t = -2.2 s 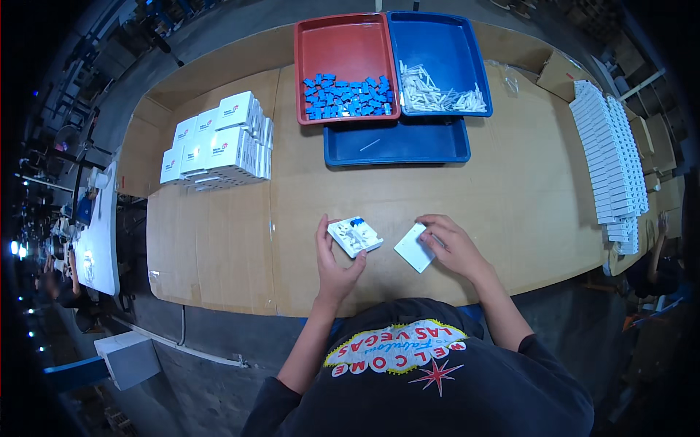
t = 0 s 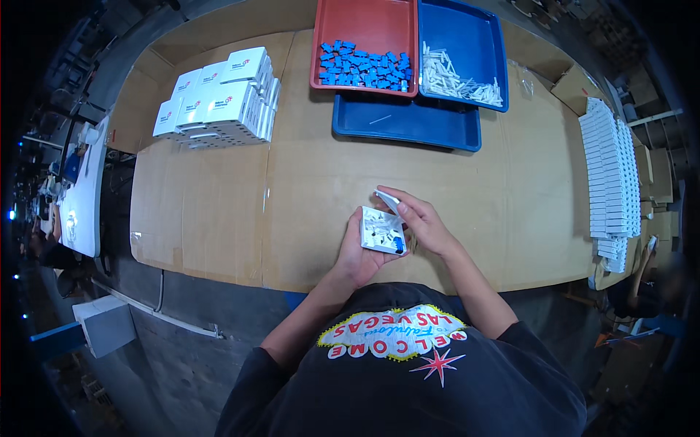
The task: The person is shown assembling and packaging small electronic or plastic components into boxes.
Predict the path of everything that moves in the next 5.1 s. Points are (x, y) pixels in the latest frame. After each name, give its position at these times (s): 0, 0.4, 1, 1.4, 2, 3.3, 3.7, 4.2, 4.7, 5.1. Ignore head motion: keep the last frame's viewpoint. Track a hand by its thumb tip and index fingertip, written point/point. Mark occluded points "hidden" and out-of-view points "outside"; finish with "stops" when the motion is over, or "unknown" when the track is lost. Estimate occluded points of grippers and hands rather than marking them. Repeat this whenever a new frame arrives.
white plastic box lid with logo: (388, 202) (382, 208) (378, 213) (381, 208) (382, 209) (382, 206) (381, 205) (381, 210) (387, 227) (392, 240)
left hand: (358, 210)/(394, 211) (358, 210)/(391, 208) (357, 205)/(392, 206) (363, 201)/(393, 203) (364, 201)/(393, 204) (365, 200)/(394, 201) (367, 199)/(394, 202) (368, 199)/(395, 203) (348, 195)/(395, 203) (342, 200)/(402, 195)
right hand: (398, 203)/(382, 189) (389, 217)/(376, 197) (385, 219)/(370, 205) (384, 208)/(372, 202) (381, 205)/(369, 204) (384, 205)/(372, 202) (381, 203)/(371, 205) (378, 208)/(368, 207) (378, 254)/(372, 206) (384, 281)/(377, 217)

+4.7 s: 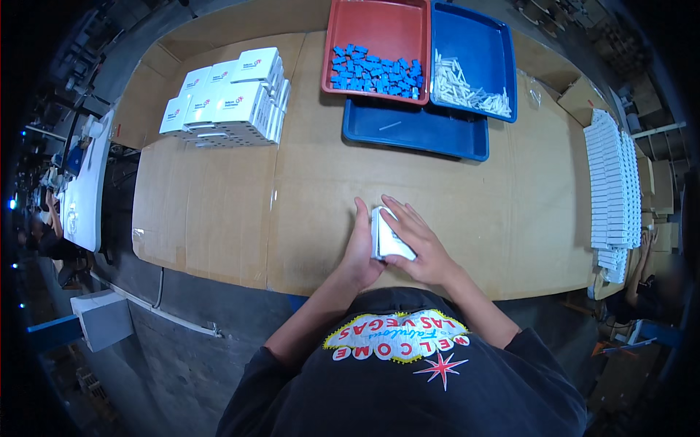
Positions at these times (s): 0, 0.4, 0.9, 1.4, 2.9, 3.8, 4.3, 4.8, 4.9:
white plastic box base with blue connector: (383, 235) (388, 246) (397, 236) (399, 240) (394, 244) stops
white plastic box lid with logo: (395, 235) (401, 248) (431, 212) (403, 214) (393, 225) stops
left hand: (356, 201)/(402, 210) (353, 206)/(410, 203) (365, 204)/(413, 211) (367, 207)/(409, 208) (374, 213)/(405, 219) (376, 211)/(404, 219) (369, 215)/(402, 218) stops
right hand: (385, 261)/(381, 213) (391, 288)/(387, 225) (453, 210)/(414, 184) (418, 225)/(396, 203) (396, 225)/(383, 220) stops

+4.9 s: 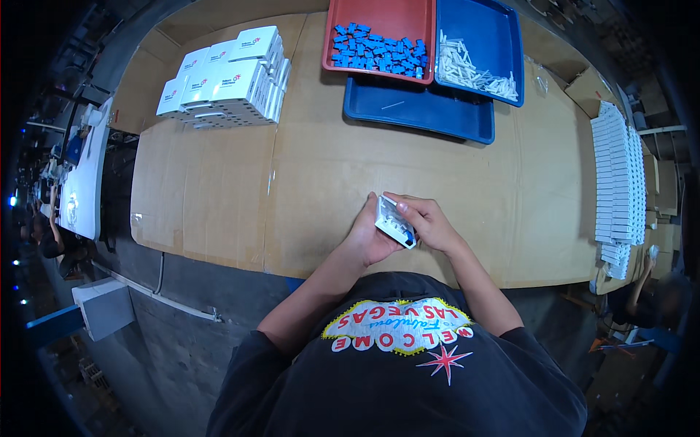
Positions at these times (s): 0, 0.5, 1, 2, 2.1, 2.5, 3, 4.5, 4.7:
white plastic box base with blue connector: (394, 224) (395, 229) (393, 230) (393, 215) (393, 216) (397, 219) (393, 207) stops
white plastic box lid with logo: (395, 205) (394, 210) (392, 216) (394, 217) (394, 219) (398, 224) (395, 212) (396, 218) (396, 219)
left hand: (370, 194)/(403, 198) (375, 193)/(407, 200) (372, 197)/(402, 202) (390, 211)/(391, 198) (388, 214)/(390, 199) (398, 227)/(401, 202) (394, 210)/(393, 190) (390, 226)/(390, 202) (390, 226)/(391, 201)
right hand: (397, 206)/(386, 198) (394, 205)/(383, 208) (395, 219)/(384, 203) (398, 220)/(402, 182) (407, 217)/(396, 196) (419, 218)/(400, 204) (401, 224)/(395, 208) (409, 227)/(409, 201) (408, 225)/(409, 201)

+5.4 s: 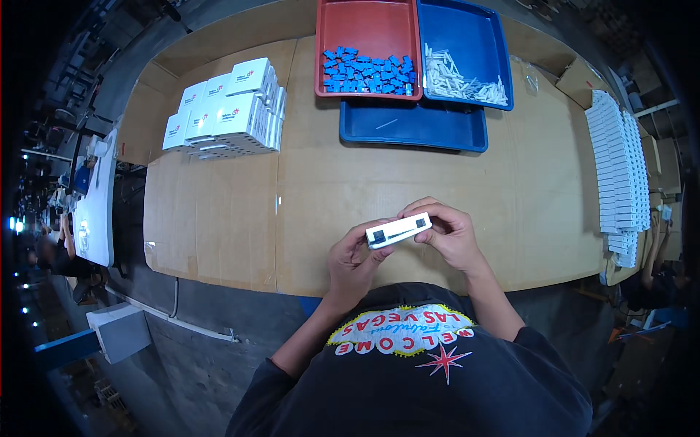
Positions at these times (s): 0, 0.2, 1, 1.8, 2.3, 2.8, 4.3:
right hand: (414, 238)/(408, 216) (414, 243)/(409, 219) (413, 240)/(411, 222) (413, 241)/(411, 222) (411, 243)/(408, 221) (413, 239)/(410, 221) (407, 245)/(409, 234)

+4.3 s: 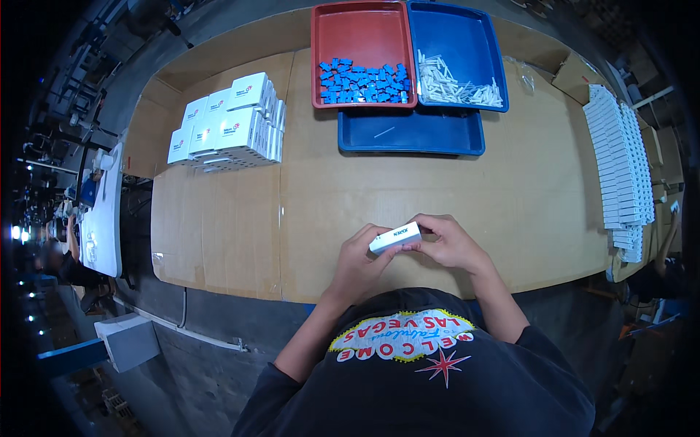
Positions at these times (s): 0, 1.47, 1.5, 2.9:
white plastic box base with blue connector: (395, 237) (394, 217) (391, 214) (391, 227)
white plastic box lid with logo: (398, 245) (396, 222) (394, 221) (394, 236)
left hand: (398, 250)/(394, 237) (386, 236)/(379, 217) (384, 236)/(377, 215) (385, 243)/(382, 229)
right hand: (407, 250)/(408, 239) (402, 231)/(400, 206) (405, 228)/(403, 202) (401, 237)/(400, 224)

